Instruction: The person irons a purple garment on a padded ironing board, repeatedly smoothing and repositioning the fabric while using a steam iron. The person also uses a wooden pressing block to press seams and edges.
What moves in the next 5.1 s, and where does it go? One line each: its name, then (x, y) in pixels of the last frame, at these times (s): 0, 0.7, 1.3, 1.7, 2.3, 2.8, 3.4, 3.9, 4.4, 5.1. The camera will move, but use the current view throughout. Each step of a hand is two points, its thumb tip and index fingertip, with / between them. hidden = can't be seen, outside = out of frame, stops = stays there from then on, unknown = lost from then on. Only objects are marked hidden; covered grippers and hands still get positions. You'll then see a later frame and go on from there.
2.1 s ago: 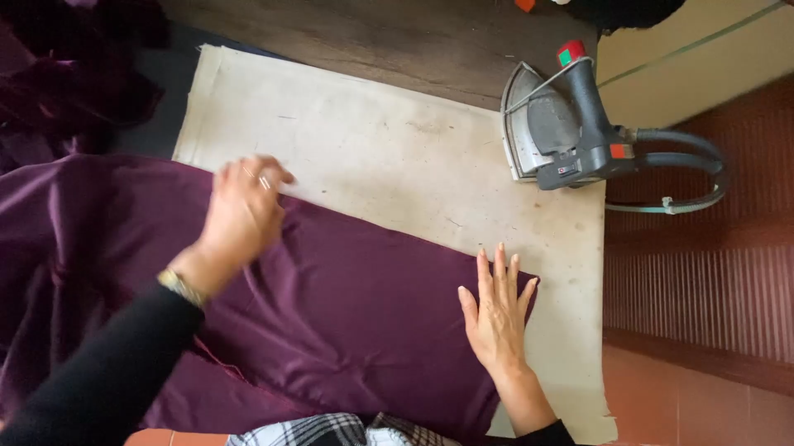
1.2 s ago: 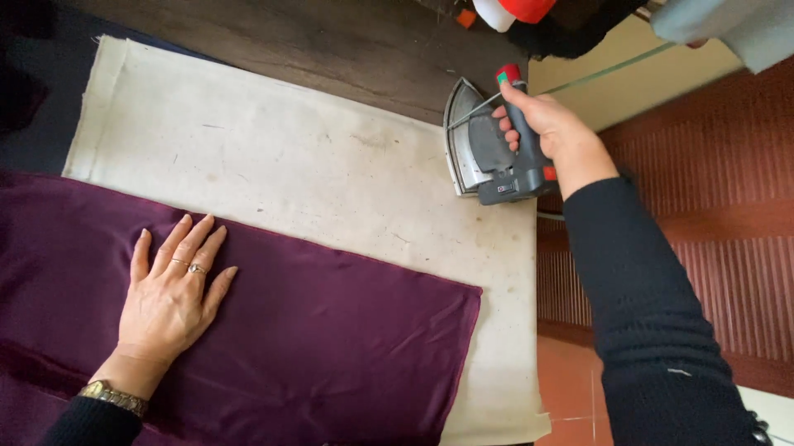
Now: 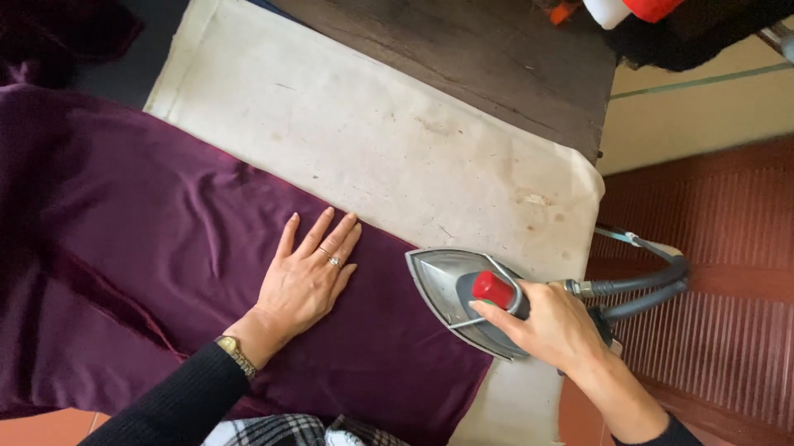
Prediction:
gray steam iron: (490, 304) (441, 279) (431, 288) (407, 279) (327, 240) (300, 231) (193, 189) (409, 295) (524, 334) (376, 197)
purple garment: (205, 285) (205, 285) (205, 285) (194, 265) (194, 267) (196, 265) (196, 263) (203, 280) (190, 273) (216, 270)
left hand: (355, 267)/(362, 226) (288, 230)/(290, 194) (181, 165)/(172, 135) (220, 168)/(207, 158) (185, 165)/(162, 148) (151, 145)/(127, 122) (67, 125)/(55, 108) (84, 117)/(70, 98) (65, 120)/(60, 101) outside
right hand: (477, 307)/(512, 324) (418, 279)/(463, 293) (417, 277)/(460, 297) (390, 269)/(436, 292) (287, 222)/(347, 238) (256, 210)/(322, 223) (95, 157)/(196, 175) (379, 290)/(432, 303) (518, 337)/(544, 342) (329, 164)/(387, 193)

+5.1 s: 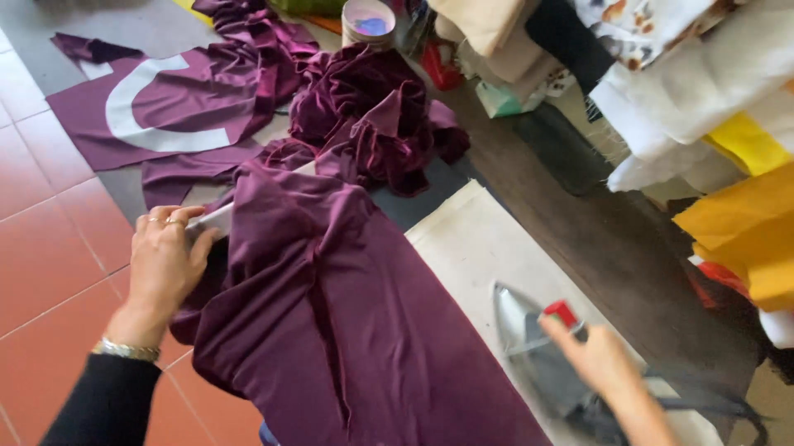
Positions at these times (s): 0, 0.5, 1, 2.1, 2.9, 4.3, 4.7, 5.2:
gray steam iron: (552, 359) (600, 330) stops
purple garment: (354, 322) (354, 322) (354, 322) (354, 322) (347, 362) (343, 334) (353, 343) (357, 348)
wooden pressing block: (230, 211) (246, 196) (336, 214) (567, 435) (528, 421) (465, 205) stops
left hand: (219, 233)/(206, 211) (237, 240)/(215, 206) (309, 259)/(321, 214) (536, 435)/(567, 410) (501, 423)/(533, 398) (414, 261)/(414, 257) (399, 259)/(402, 255) (433, 265)/(435, 261)
right hand: (542, 321)/(570, 363) (677, 338)/(679, 344) outside outside outside outside outside outside

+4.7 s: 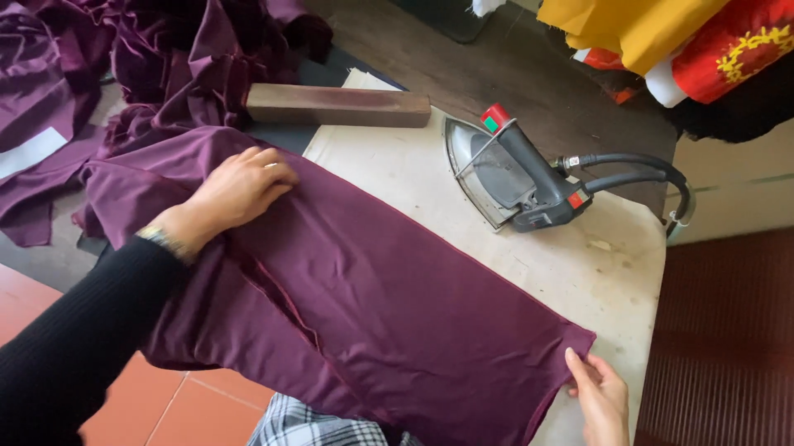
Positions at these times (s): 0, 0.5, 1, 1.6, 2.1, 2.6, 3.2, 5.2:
purple garment: (323, 285) (326, 281) (310, 308) (350, 328) (372, 329) (370, 336) (388, 331) (398, 337)
left hand: (291, 190)/(294, 184) (337, 181)/(339, 177) (383, 284)/(382, 275) (312, 234)/(310, 232) (295, 250)/(298, 224) (301, 265)/(314, 244) (317, 247)/(321, 236) (234, 197)/(224, 204)
right hand: (569, 353)/(573, 356) (548, 307)/(555, 299) (401, 276)/(395, 265) (588, 339)/(582, 343) (631, 345)/(624, 347) (639, 359)/(636, 358) (729, 358)/(734, 359) (683, 368)/(675, 368)

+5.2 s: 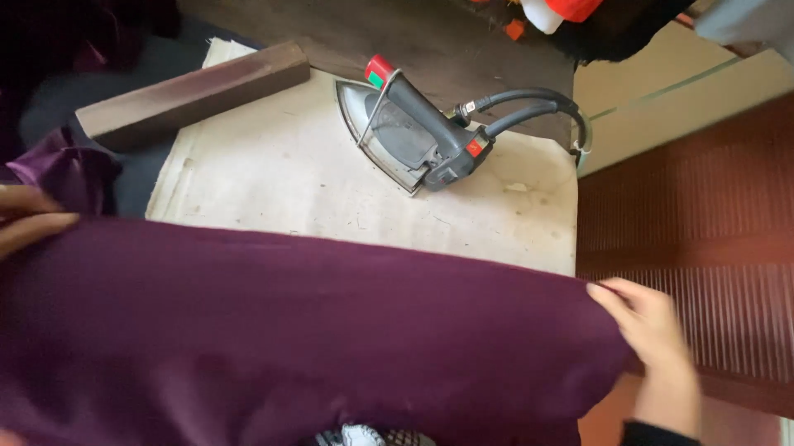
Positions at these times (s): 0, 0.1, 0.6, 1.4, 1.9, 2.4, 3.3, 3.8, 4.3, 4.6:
gray steam iron: (407, 131) (407, 131) (407, 131) (407, 131) (407, 156) (471, 268) (345, 242) (273, 229) (190, 216) (279, 228)
purple garment: (304, 334) (312, 325) (326, 312) (312, 316) (293, 318) (296, 326) (283, 329) (275, 327) (307, 333) (307, 333)
left hand: (75, 219)/(65, 230) (126, 213)/(124, 225) (170, 208)/(154, 203) (248, 260)/(256, 231) (221, 215)/(216, 217) (283, 237)/(271, 224) (212, 225)/(197, 214) (139, 216)/(128, 208) (56, 126)/(48, 118) (123, 131)/(119, 112)
right hand: (593, 292)/(588, 293) (559, 277)/(557, 287) (537, 268)/(536, 268) (458, 130)/(461, 106) (366, 111)/(421, 161) (459, 266)/(499, 271) (311, 241)/(359, 247) (219, 227)/(278, 230) (91, 207)/(179, 189) (224, 221)/(289, 217)

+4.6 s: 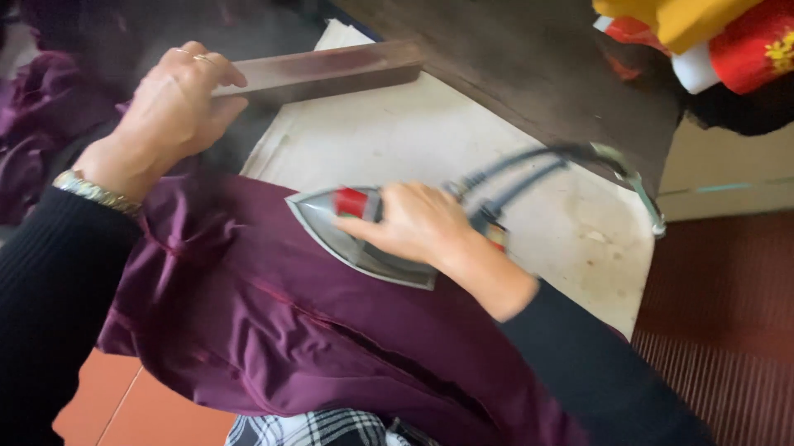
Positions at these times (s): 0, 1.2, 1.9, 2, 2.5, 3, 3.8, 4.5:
gray steam iron: (378, 238) (587, 223) (582, 211) stops
purple garment: (329, 316) (329, 316) (329, 316) (329, 316) (355, 305) (402, 318) (392, 340) (393, 341)
wooden pressing block: (310, 74) (411, 238) (364, 120) (355, 116) stops
left hand: (241, 102)/(241, 82) (409, 270)/(433, 231) (363, 142)/(380, 108) (361, 164)/(373, 135) (345, 231)/(327, 219) (384, 282)/(366, 266) (344, 303)/(340, 292) (355, 306)/(352, 308)
right hand: (334, 223)/(394, 231) (579, 186)/(604, 215) (579, 165)/(611, 179) (608, 154)/(628, 162) (409, 245)/(405, 209) (564, 311)/(563, 287) (583, 380)/(574, 378) (588, 370)/(583, 372)

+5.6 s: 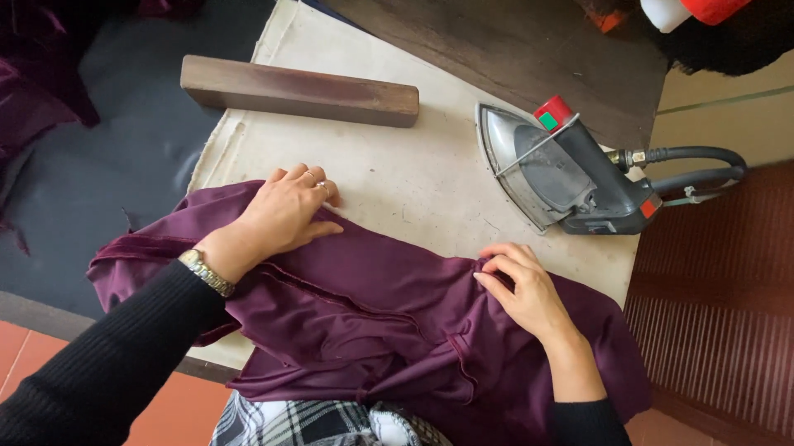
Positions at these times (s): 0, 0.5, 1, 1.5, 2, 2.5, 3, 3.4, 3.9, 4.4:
gray steam iron: (558, 171) (558, 171) (558, 171) (558, 171) (558, 171) (558, 171) (556, 170) (507, 201) (414, 259) (347, 230)
purple garment: (378, 316) (380, 310) (370, 303) (366, 302) (367, 314) (371, 314) (372, 308) (360, 306) (328, 303) (333, 306)
left hand: (336, 231)/(329, 206) (330, 228)/(333, 205) (420, 361)/(403, 336) (427, 331)/(440, 275) (440, 270)/(441, 248) (427, 260)/(426, 243) (255, 194)/(238, 179) (295, 197)/(261, 187) (280, 192)/(265, 183) (257, 187)/(240, 182)
right hand: (477, 278)/(484, 278) (489, 282)/(506, 297) (505, 293)/(530, 313) (505, 294)/(519, 282) (475, 283)/(478, 274) (492, 280)/(492, 269) (562, 142)/(581, 147) (487, 185)/(526, 204) (385, 261)/(432, 267) (309, 222)/(359, 235)

